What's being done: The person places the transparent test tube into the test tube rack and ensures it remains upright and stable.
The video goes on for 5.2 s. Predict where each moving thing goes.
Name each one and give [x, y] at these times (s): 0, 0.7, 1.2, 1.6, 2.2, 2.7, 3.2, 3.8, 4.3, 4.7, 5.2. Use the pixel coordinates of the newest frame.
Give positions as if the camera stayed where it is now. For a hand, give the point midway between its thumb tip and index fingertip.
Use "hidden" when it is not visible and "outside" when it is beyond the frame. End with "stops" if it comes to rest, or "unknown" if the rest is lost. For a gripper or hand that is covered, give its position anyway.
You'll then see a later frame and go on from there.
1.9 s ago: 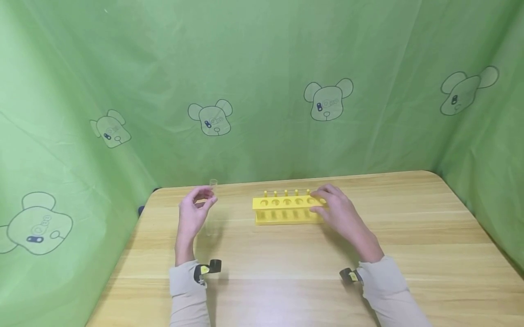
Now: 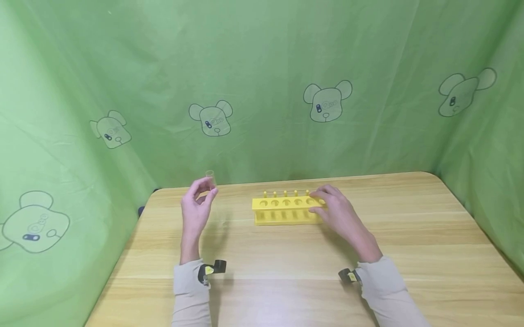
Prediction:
transparent test tube: [213, 196] [218, 191] [220, 188] [224, 185] [231, 181] [234, 180] [238, 178] [243, 178] [247, 178] [250, 178] [252, 179]
left hand: [228, 184] [233, 179] [235, 176] [237, 173] [242, 170] [247, 168] [250, 166] [254, 166] [258, 165] [261, 166] [264, 167]

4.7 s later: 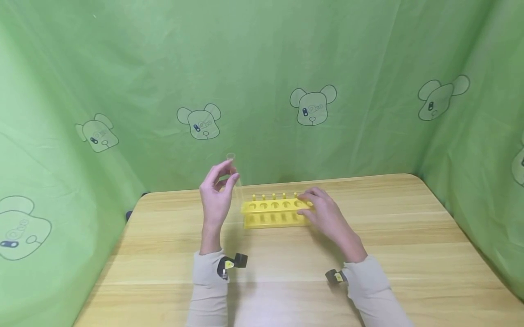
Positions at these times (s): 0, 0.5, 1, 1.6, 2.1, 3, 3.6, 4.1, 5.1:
transparent test tube: [237, 180] [240, 181] [241, 181] [244, 180] [246, 180] [254, 181] [257, 181] [261, 181] [265, 182]
left hand: [249, 168] [252, 168] [252, 169] [256, 171] [258, 172] [268, 171] [271, 172] [275, 172] [278, 173]

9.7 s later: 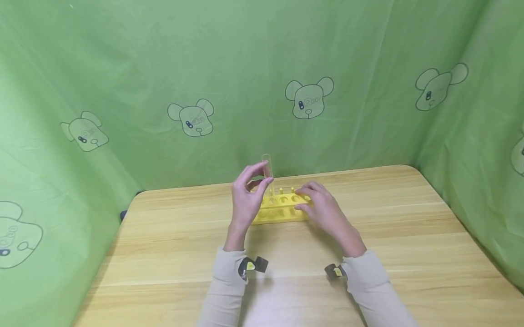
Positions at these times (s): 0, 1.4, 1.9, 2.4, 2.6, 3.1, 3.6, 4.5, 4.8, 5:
transparent test tube: [269, 180] [269, 182] [270, 183] [270, 184] [270, 185] [270, 186] [271, 187] stops
left hand: [282, 171] [282, 174] [282, 175] [283, 176] [282, 177] [283, 177] [283, 179] stops

